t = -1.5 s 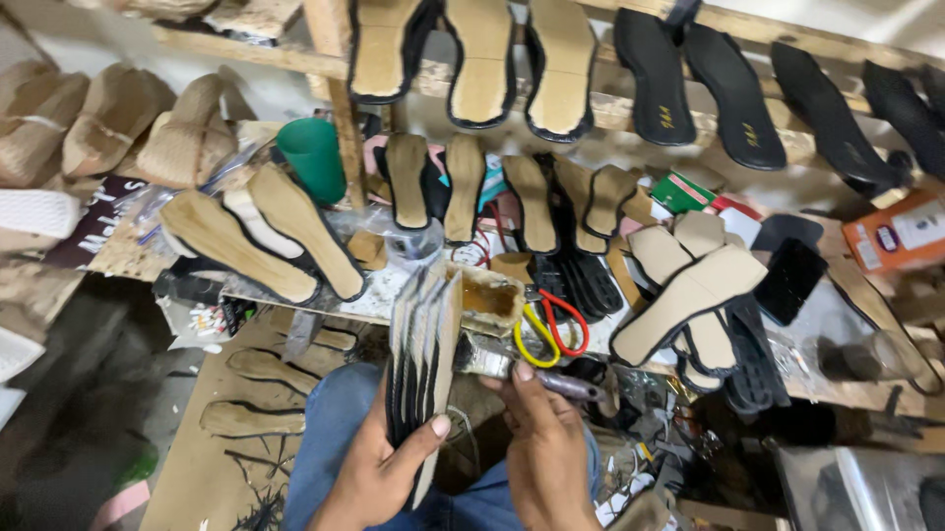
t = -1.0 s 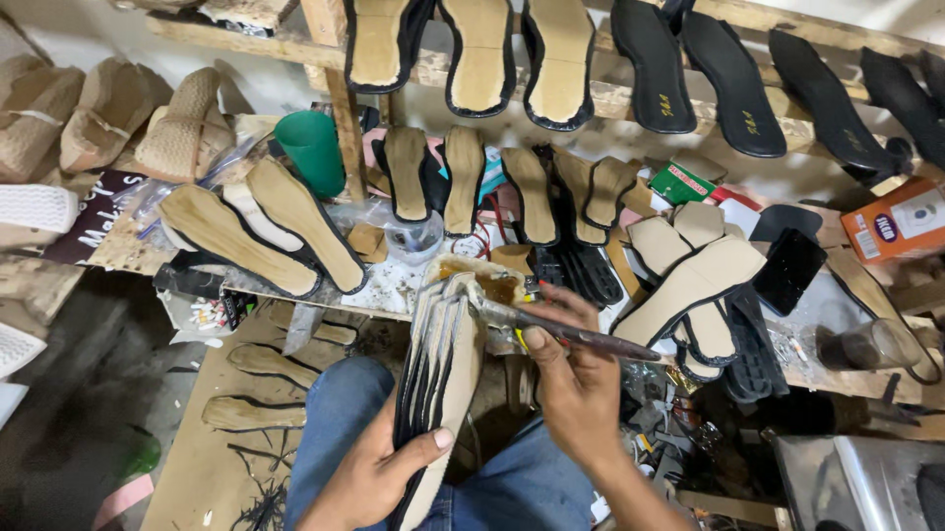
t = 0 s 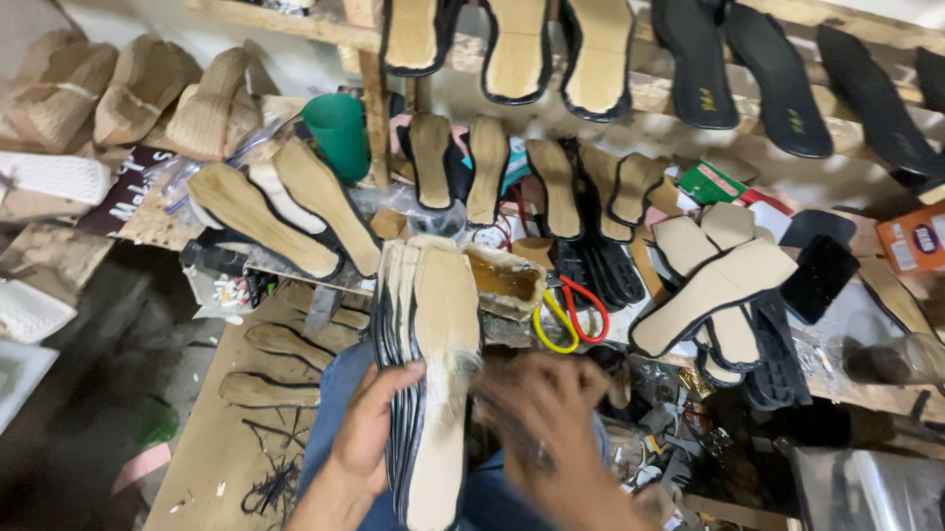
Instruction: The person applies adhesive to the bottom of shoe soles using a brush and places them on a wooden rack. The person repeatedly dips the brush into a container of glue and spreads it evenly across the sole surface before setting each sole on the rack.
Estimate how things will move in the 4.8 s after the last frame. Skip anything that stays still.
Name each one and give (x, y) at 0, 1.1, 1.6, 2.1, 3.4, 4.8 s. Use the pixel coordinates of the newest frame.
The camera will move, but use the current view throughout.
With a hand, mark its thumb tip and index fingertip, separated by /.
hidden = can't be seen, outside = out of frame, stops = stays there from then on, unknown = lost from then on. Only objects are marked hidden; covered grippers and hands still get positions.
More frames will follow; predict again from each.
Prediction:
glue brush with dark handle: (502, 410) (527, 460) (506, 417) (550, 361) (523, 396) (775, 64)
stack of tan soles with black edges: (409, 372) (375, 345) (371, 331) (403, 362) (350, 321) (370, 375)
tan sole with black edge: (442, 383) (421, 355) (418, 341) (448, 385) (411, 316) (704, 44)
left hand: (417, 369)/(434, 353) (398, 341)/(402, 319) (396, 343)/(401, 307) (423, 389)/(433, 347) (393, 315)/(387, 283) (365, 357)/(389, 340)
right hand: (488, 416)/(481, 380) (484, 482)/(470, 457) (506, 438)/(492, 410) (531, 384)/(522, 367) (471, 442)/(541, 346) (749, 121)/(826, 11)

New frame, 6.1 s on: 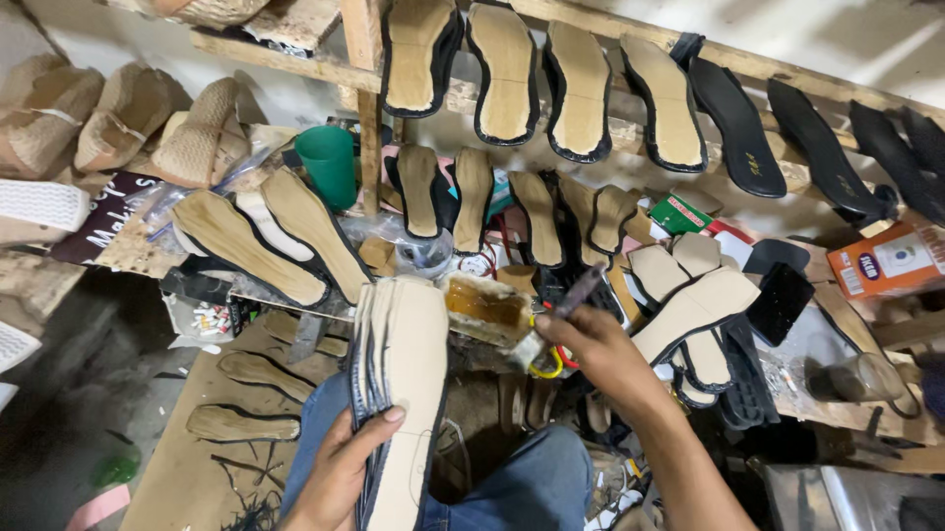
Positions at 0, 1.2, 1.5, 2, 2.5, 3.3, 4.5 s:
glue brush with dark handle: (558, 314) (553, 351) (486, 465) (481, 491) (511, 381) (473, 502) (502, 373)
stack of tan soles with black edges: (390, 406) (428, 407) (402, 409) (382, 392) (407, 400) (331, 356) (411, 402)
tan sole with black edge: (409, 410) (451, 422) (431, 420) (416, 409) (439, 417) (377, 352) (441, 425)
left hand: (396, 413)/(406, 390) (444, 452)/(451, 409) (403, 406)/(429, 398) (397, 399)/(412, 380) (416, 387)/(440, 381) (359, 347)/(364, 319) (431, 421)/(442, 389)
right hand: (543, 321)/(543, 331) (525, 358)/(515, 337) (465, 475)/(454, 448) (453, 494)/(445, 451) (489, 397)/(473, 371) (461, 512)/(449, 475) (483, 388)/(471, 357)

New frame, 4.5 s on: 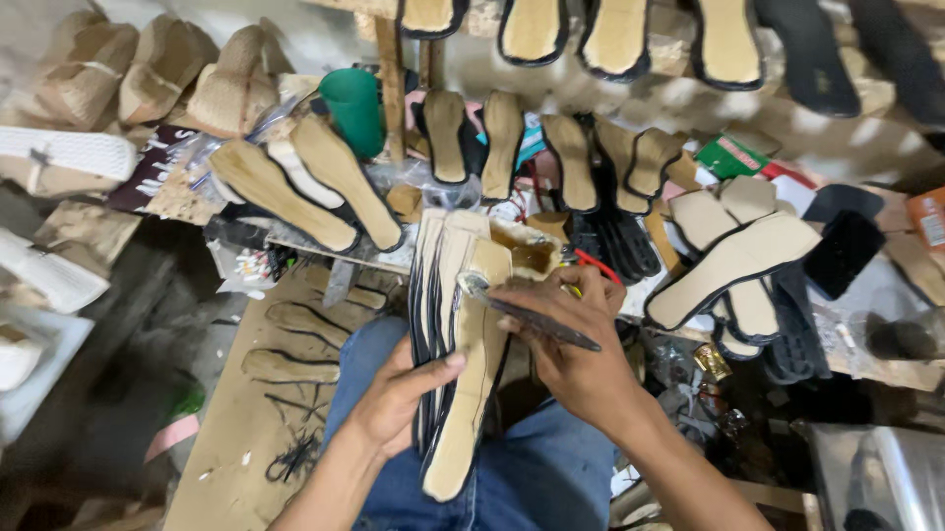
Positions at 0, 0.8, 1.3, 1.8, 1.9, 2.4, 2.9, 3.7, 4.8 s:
glue brush with dark handle: (529, 314) (501, 358) (565, 329) outside (910, 71) outside (527, 238) (539, 344) (547, 306)
stack of tan soles with black edges: (439, 342) (340, 302) (371, 288) (340, 343) (340, 343) (370, 333) (391, 357) (443, 348) (448, 349)
tan sole with black edge: (468, 366) (391, 294) (439, 245) (849, 35) (822, 39) (811, 42) stops
tan sole with black edge: hidden hidden (385, 277) (356, 345) (356, 346) (382, 339) (397, 365) (469, 359) (469, 371)
left hand: (458, 360)/(470, 331) (370, 287)/(367, 266) (351, 268)/(381, 247) (331, 311)/(366, 307) (330, 313)/(365, 305) (365, 312)/(401, 300) (390, 338)/(423, 318) (459, 359)/(468, 342) (446, 357)/(474, 339)
right hand: (509, 329)/(497, 297) (465, 398)/(507, 313) (531, 376)/(553, 295) (813, 135)/outside (784, 113)/outside (907, 143)/outside (514, 253)/(512, 240) (523, 332)/(511, 303) (535, 320)/(509, 291)

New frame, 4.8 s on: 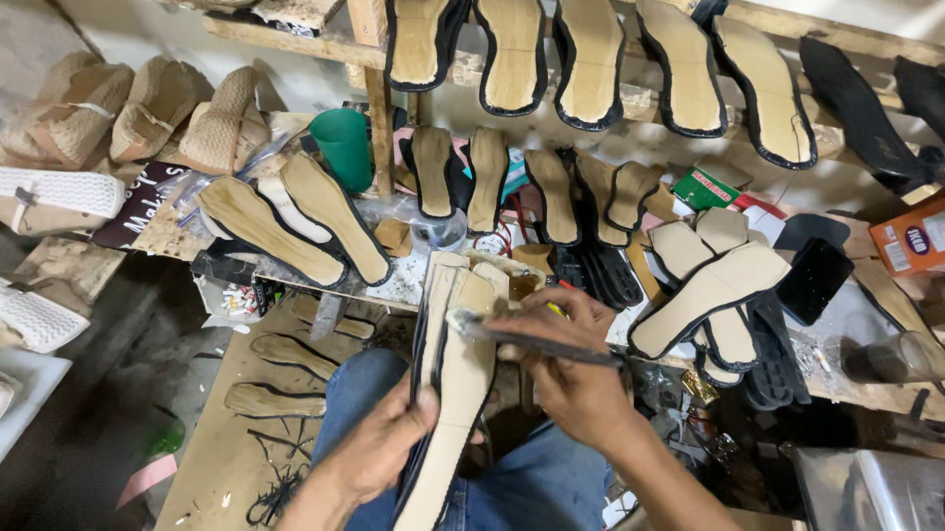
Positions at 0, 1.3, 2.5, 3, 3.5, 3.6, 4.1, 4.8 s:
glue brush with dark handle: (532, 341) (476, 393) (553, 306) (518, 354) (512, 432) (538, 387) (526, 383) (565, 268)
stack of tan soles with black edges: (436, 383) (404, 382) (365, 329) (395, 326) (351, 317) (357, 315) (388, 334) (436, 373)
tan sole with black edge: (456, 406) (430, 393) (409, 334) (444, 329) (398, 315) (405, 313) (439, 343) (469, 388)
left hand: (433, 393)/(461, 372) (405, 360)/(440, 357) (392, 327)/(403, 308) (424, 323)/(437, 302) (379, 315)/(383, 290) (392, 321)/(399, 297) (424, 360)/(433, 334) (458, 414)/(462, 370)
right hand: (521, 354)/(494, 326) (461, 411)/(446, 388) (542, 311)/(527, 311) (506, 376)/(484, 352) (504, 460)/(485, 438) (510, 411)/(487, 384) (503, 403)/(494, 384) (548, 289)/(538, 273)

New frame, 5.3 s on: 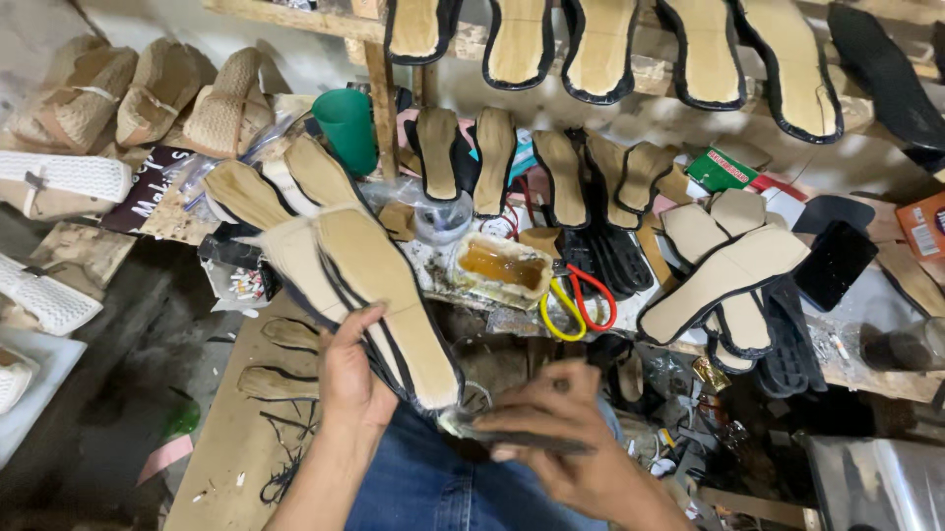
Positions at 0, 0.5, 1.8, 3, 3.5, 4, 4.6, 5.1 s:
glue brush with dark handle: (514, 437) (514, 365) outside (534, 256) (590, 272) (527, 359) (543, 324) (560, 310)
stack of tan soles with black edges: (344, 317) (348, 303) (431, 325) (341, 368) (391, 370) (426, 353) (445, 366) (422, 370)
tan sole with black edge: (388, 310) (416, 284) outside (888, 71) stops
tan sole with black edge: hidden (373, 291) (455, 332) (353, 368) (402, 374) (447, 377) (460, 395) (441, 395)
left hand: (376, 304)/(372, 279) (397, 299)/(392, 272) (466, 324)/(482, 299) (377, 364)/(360, 323) (382, 359)/(416, 340) (431, 374)/(444, 342) (448, 393)/(461, 344) (415, 370)/(439, 360)
right hand: (505, 440)/(487, 406) (474, 398)/(520, 308) (914, 176)/outside (519, 272)/(517, 260) (576, 280)/(583, 295) (513, 354)/(508, 326) (518, 331)/(509, 308) (537, 317)/(529, 294)

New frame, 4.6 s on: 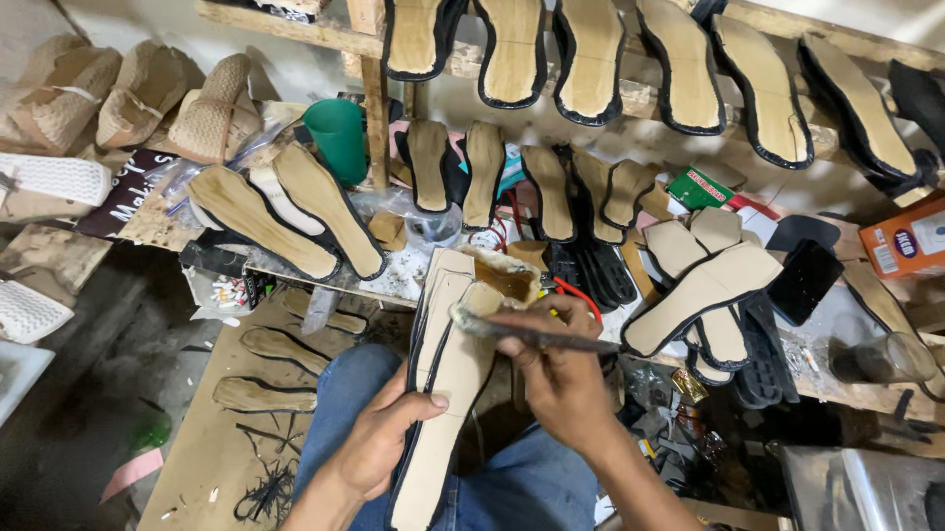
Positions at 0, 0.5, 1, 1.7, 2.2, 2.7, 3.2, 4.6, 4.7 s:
glue brush with dark handle: (532, 335) (548, 322) (549, 300) (468, 491) (471, 504) (542, 285) (468, 473) outside outside
stack of tan soles with black edges: (433, 376) (409, 380) (423, 374) (378, 352) (351, 335) (413, 364) (370, 349) (255, 327) (244, 324)
tan sole with black edge: (447, 406) (428, 406) (439, 407) (410, 360) (389, 341) (441, 392) (409, 360) outside outside
left hand: (436, 404)/(449, 355) (402, 380)/(426, 370) (419, 381)/(444, 353) (383, 332)/(409, 316) (356, 321)/(380, 301) (417, 380)/(433, 344) (382, 338)/(403, 321) (241, 320)/(272, 291) (240, 323)/(268, 295)
right hand: (507, 342)/(498, 319) (525, 328)/(518, 305) (520, 321)/(514, 299) (479, 510)/(438, 482) (458, 528)/(447, 483) (517, 301)/(510, 280) (487, 485)/(436, 457) outside outside

